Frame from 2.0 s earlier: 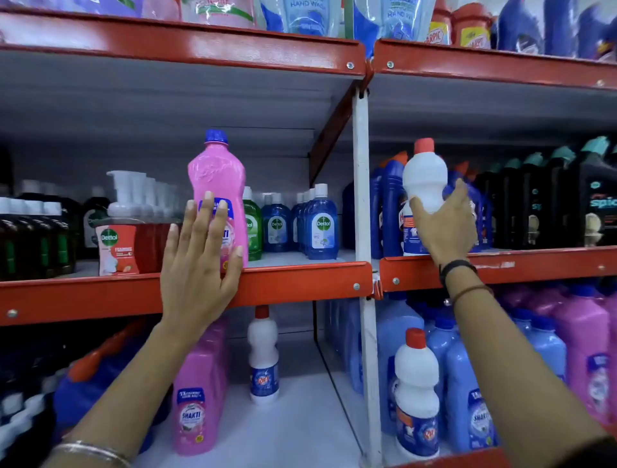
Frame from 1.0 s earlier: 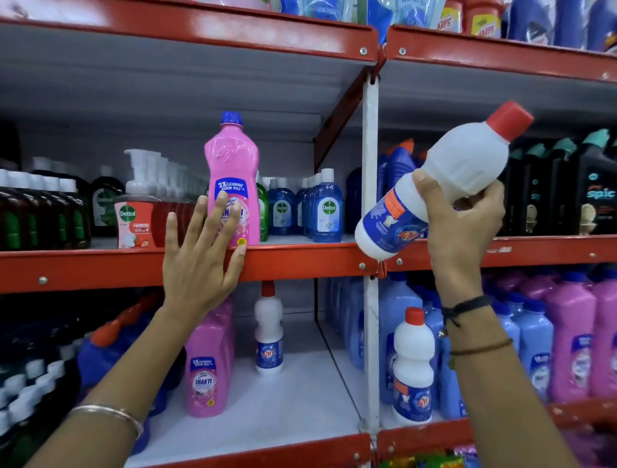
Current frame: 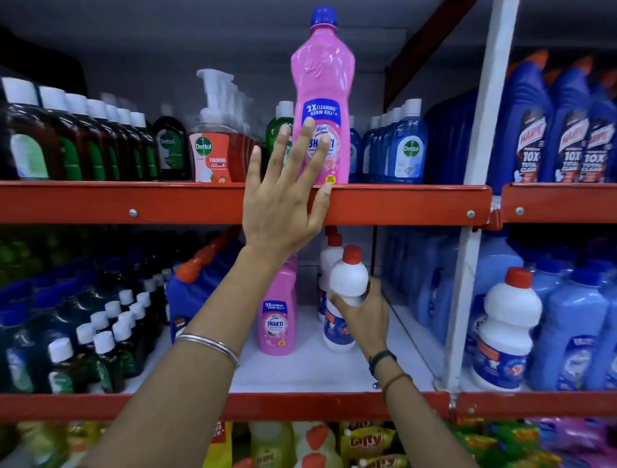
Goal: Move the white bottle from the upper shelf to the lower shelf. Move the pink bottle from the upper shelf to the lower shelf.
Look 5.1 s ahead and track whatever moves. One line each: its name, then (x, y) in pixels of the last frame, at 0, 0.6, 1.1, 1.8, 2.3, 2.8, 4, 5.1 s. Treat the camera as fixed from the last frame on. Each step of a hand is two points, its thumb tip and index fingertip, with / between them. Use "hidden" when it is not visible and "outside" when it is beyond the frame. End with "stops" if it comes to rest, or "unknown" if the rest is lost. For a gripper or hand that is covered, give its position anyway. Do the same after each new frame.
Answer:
white bottle with red cap: (345, 297) (336, 294) (329, 287) stops
white bottle with red cap: (507, 330) (507, 330) (507, 330) (518, 317) (422, 318) (343, 323) (337, 318) (337, 318)
pink bottle with blue cap: (322, 99) (322, 99) (322, 99) (322, 99) (322, 99) (322, 99) (321, 102) (288, 299)
left hand: (325, 180)/(319, 137) (326, 180)/(320, 137) (326, 179)/(320, 135) (325, 180)/(319, 134) (325, 179)/(318, 135) (328, 182)/(320, 137) (237, 179)/(224, 134) (237, 185)/(227, 138)
right hand: (329, 296)/(358, 281) (319, 292)/(348, 286) (445, 298)/(462, 295) (497, 309)/(547, 295) (402, 314)/(441, 282) (323, 317)/(364, 297) (279, 124)/(352, 104) (244, 320)/(299, 293)

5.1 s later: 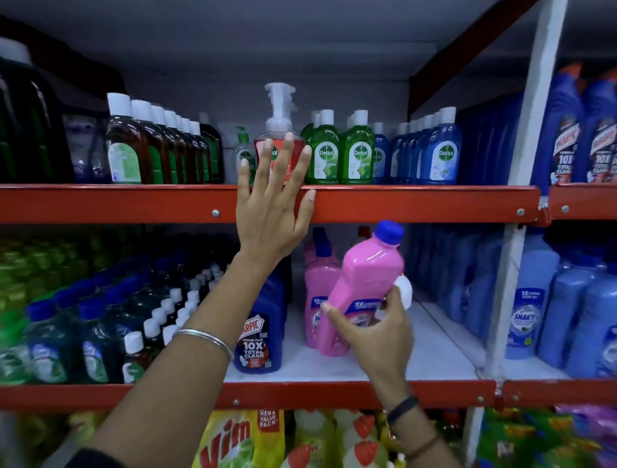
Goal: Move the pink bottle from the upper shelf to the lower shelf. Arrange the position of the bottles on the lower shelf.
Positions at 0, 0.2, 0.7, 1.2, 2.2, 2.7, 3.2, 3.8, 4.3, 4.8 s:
pink bottle with blue cap: (361, 290) (334, 309) (325, 313) stops
left hand: (309, 187)/(302, 145) (309, 187)/(302, 147) (310, 188)/(303, 148) (322, 258)/(325, 224) (362, 321)/(371, 313) (374, 326)/(380, 316) (303, 328)/(309, 306) (301, 323)/(310, 304) (263, 344)/(280, 321) (222, 326)/(231, 305)
right hand: (324, 309)/(366, 285) (302, 322)/(344, 303) (300, 325)/(342, 309) (371, 341)/(382, 323) (442, 320)/(401, 324) (440, 337)/(414, 329) (380, 325)/(345, 317) (382, 327)/(343, 319) (348, 352)/(329, 336) (296, 322)/(280, 314)

